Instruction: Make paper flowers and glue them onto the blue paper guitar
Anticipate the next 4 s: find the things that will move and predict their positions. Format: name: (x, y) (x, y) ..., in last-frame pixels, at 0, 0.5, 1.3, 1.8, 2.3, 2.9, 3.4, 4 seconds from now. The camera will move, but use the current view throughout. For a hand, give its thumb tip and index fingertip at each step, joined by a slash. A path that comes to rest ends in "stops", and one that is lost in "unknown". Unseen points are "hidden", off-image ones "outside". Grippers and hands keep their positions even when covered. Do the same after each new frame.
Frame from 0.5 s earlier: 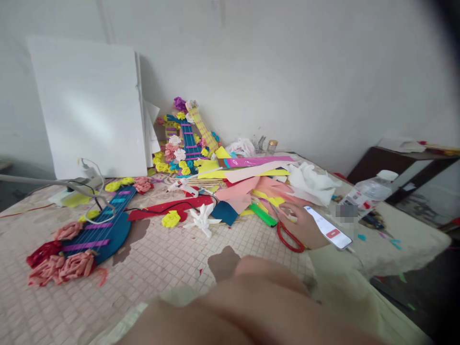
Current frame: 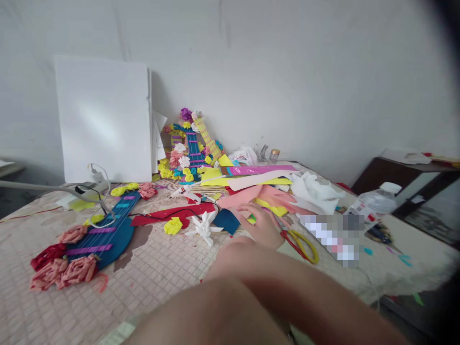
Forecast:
white paper flower: (205, 228) (205, 228) (202, 242) (219, 239) (224, 237) (223, 229) (222, 245) (219, 236)
thin wooden stick: hidden hidden (218, 246) (251, 241) (240, 202) (221, 201) (221, 212) (222, 207)
right hand: (243, 216)/(237, 211) (220, 233)/(220, 232) (229, 250)/(230, 243) (268, 243)/(269, 250) (252, 217)/(250, 216) (219, 215)/(218, 211) (225, 231)/(221, 229) (221, 222)/(223, 225)

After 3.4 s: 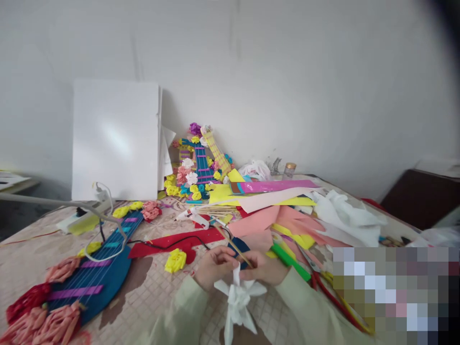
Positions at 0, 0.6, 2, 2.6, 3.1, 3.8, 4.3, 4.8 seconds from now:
white paper flower: (238, 299) (233, 284) (234, 271) (226, 269) (226, 270) (228, 274) (229, 275) (228, 278)
thin wooden stick: (234, 247) (236, 240) (242, 232) (235, 243) (240, 253) (242, 255) (242, 256) (245, 259)
left hand: (237, 265)/(233, 255) (231, 263)/(231, 266) (237, 262)/(235, 256) (224, 251)/(222, 246) (218, 248)/(225, 247) (230, 254)/(231, 254) (230, 253)/(232, 254) (233, 258)/(232, 255)
right hand: (241, 278)/(235, 270) (235, 262)/(238, 265) (241, 251)/(243, 251) (247, 249)/(240, 246) (245, 256)/(241, 256) (241, 257)/(236, 251) (241, 258)/(232, 256) (239, 258)/(231, 256)

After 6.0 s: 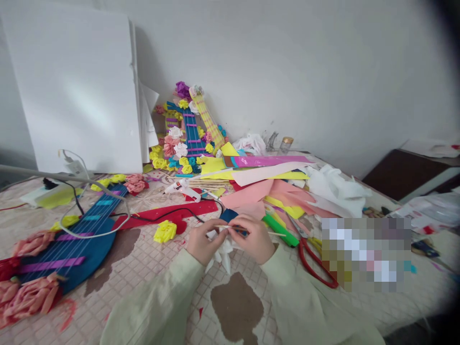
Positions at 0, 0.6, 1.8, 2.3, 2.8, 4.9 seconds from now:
white paper flower: (223, 249) (224, 247) (225, 241) (224, 241) (224, 238) (250, 207)
thin wooden stick: (250, 230) (242, 228) (238, 230) (232, 229) (234, 227) hidden
right hand: (232, 229)/(228, 229) (230, 230)/(227, 228) (234, 229)/(236, 230) (231, 232)/(228, 230) (234, 229)/(230, 228) (266, 203)/(257, 203)

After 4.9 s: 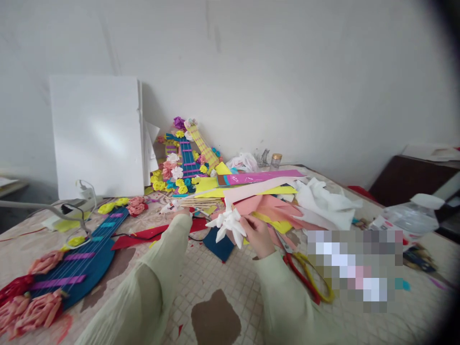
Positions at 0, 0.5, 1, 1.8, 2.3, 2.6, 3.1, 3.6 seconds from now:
white paper flower: (229, 223) (242, 214) (238, 218) (217, 230) (217, 235) (215, 236) (212, 232) (213, 233)
white hot glue gun: hidden hidden (153, 183) (194, 252) (185, 251) (188, 252) (194, 253) (195, 253)
right hand: (242, 220)/(237, 220) (254, 213)/(249, 212) (250, 215)/(245, 215) (228, 227)/(224, 231) (225, 231)/(219, 236) stops

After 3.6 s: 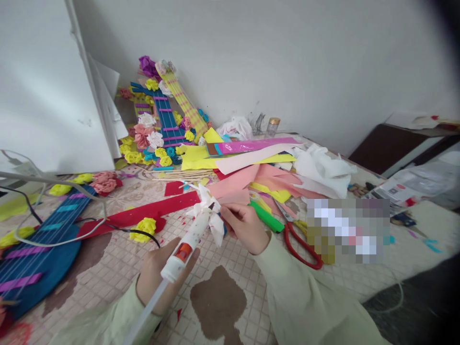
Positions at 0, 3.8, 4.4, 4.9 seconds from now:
white hot glue gun: (188, 241) hidden (105, 203) (110, 193)
right hand: (221, 208)/(216, 217) (224, 208)/(225, 222) stops

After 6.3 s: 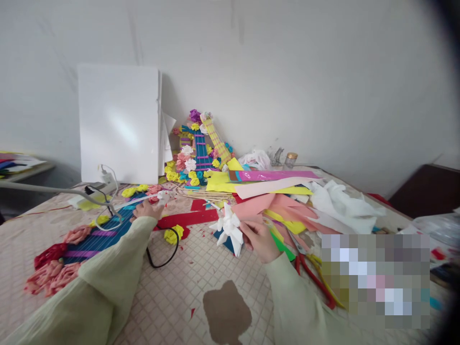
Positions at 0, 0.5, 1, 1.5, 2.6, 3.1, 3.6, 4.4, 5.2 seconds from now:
white paper flower: (229, 227) (225, 230) (221, 241) (216, 246) (216, 248) (214, 243) (210, 242) (208, 246) (206, 242)
thin wooden stick: hidden hidden (236, 240) (235, 240) (235, 243) (234, 241) (229, 242) (228, 244) (228, 239)
left hand: (163, 204)/(150, 202) (199, 254)/(195, 228) (224, 247)/(221, 239) (220, 249)/(218, 240) (221, 251)/(219, 243) (217, 247)/(218, 235) (215, 249)/(218, 236) (215, 251)/(218, 237) (209, 236)/(208, 233)
right hand: (241, 223)/(241, 235) (239, 228)/(234, 236) (231, 235)/(233, 247) (226, 239)/(222, 244) (224, 243)/(223, 244) (225, 243)/(219, 238) (226, 242)/(218, 239) (226, 244)/(215, 240) (227, 241)/(220, 238)

